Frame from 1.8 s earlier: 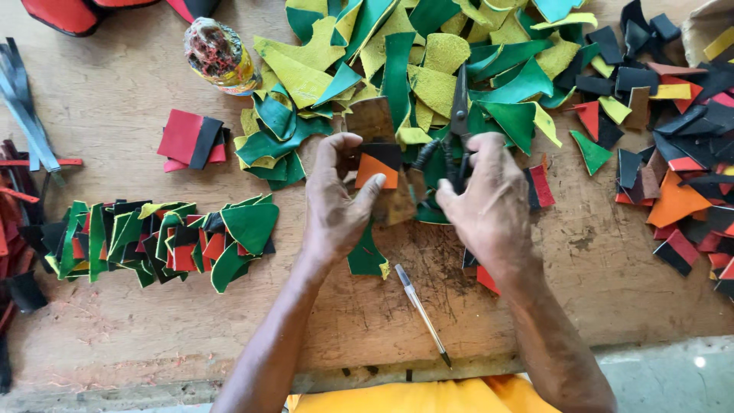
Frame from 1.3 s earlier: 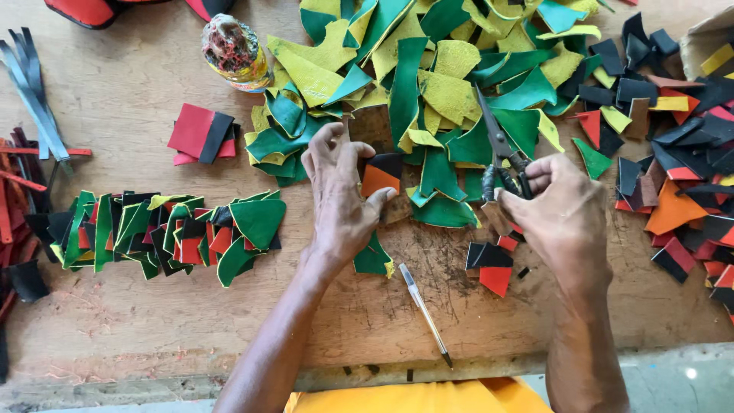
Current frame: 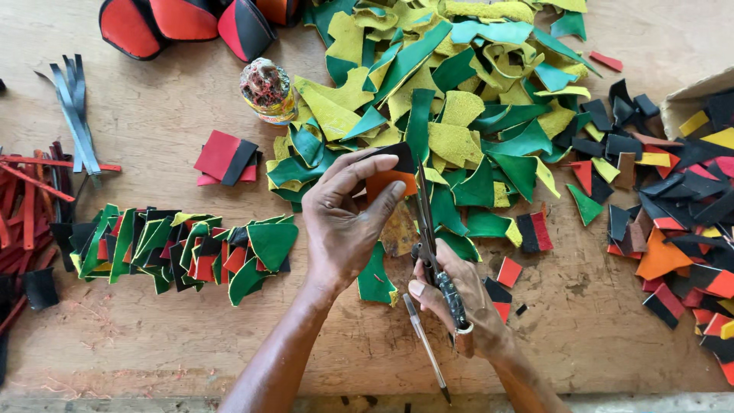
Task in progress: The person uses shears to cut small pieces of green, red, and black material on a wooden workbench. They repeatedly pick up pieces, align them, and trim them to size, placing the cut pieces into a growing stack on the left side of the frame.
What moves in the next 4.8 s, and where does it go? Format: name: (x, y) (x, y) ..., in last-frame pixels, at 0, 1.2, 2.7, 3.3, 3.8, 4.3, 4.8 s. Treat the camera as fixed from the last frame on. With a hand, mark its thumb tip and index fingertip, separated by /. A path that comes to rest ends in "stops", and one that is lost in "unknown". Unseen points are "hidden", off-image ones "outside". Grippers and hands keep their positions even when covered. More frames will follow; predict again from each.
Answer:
black metal shears: (430, 258) (430, 259) (428, 260) (436, 254) (450, 244) (479, 211) (475, 198)
orange and black leather piece: (391, 172) (391, 174) (395, 179) (409, 188) (410, 192) (403, 198) (403, 205)
left hand: (402, 187)/(394, 158) (400, 192)/(395, 160) (405, 194)/(400, 160) (420, 205)/(416, 171) (420, 208)/(417, 176) (402, 201)/(395, 174) (383, 189)/(372, 179)
right hand: (410, 284)/(423, 277) (410, 281)/(416, 275) (409, 272)/(417, 275) (416, 266)/(421, 267) (423, 254)/(445, 260) (468, 239)/(498, 235) (416, 211)/(416, 202)

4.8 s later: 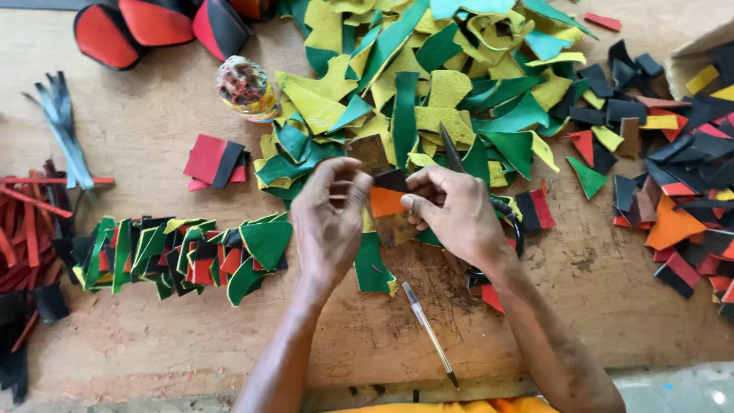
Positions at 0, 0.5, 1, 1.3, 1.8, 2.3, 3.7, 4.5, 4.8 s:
black metal shears: (464, 178) (464, 178) (464, 178) (461, 188) (479, 214) (439, 228) (398, 250) (461, 224) (494, 186)
orange and black leather piece: (389, 194) (373, 191) (384, 198) (383, 199) (377, 199) (359, 161) (330, 166) (336, 167) (365, 173)
left hand: (366, 179)/(354, 169) (374, 194)/(371, 172) (382, 201)/(376, 180) (380, 199)/(366, 175) (379, 196)/(374, 179) (363, 181)/(353, 165) (347, 176)/(331, 152) (355, 177)/(337, 150) (374, 181)/(375, 162)
right hand: (403, 199)/(404, 189) (409, 172)/(402, 165) (407, 168)/(393, 163) (453, 215)/(473, 197) (471, 252)/(495, 241) (435, 278)/(431, 269) (385, 280)/(396, 279) (441, 249)/(464, 250) (494, 216)/(521, 202)

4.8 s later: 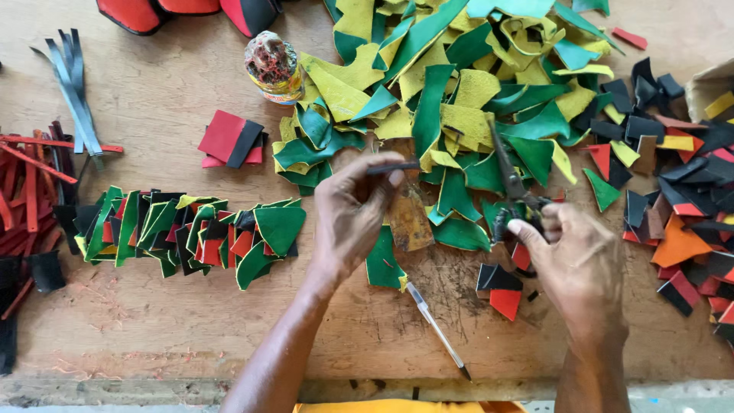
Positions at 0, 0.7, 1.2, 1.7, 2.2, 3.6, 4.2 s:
orange and black leather piece: (392, 168) (399, 186) (414, 187) (416, 188) (418, 188) (409, 198) (359, 175)
worn brown rectangular template: (405, 197) (408, 191) (428, 190) (426, 192) (429, 192) (419, 205) (371, 179)
left hand: (401, 177)/(403, 157) (402, 190)/(391, 179) (400, 191)/(402, 171) (403, 190)/(402, 169) (384, 169)/(403, 170) (414, 200)/(408, 185) (365, 174)/(354, 160)
right hand: (514, 223)/(541, 211) (427, 198)/(429, 178) (437, 190)/(433, 173) (444, 189)/(434, 173) (438, 196)/(434, 179) (426, 206)/(426, 199) (402, 135)/(384, 109)

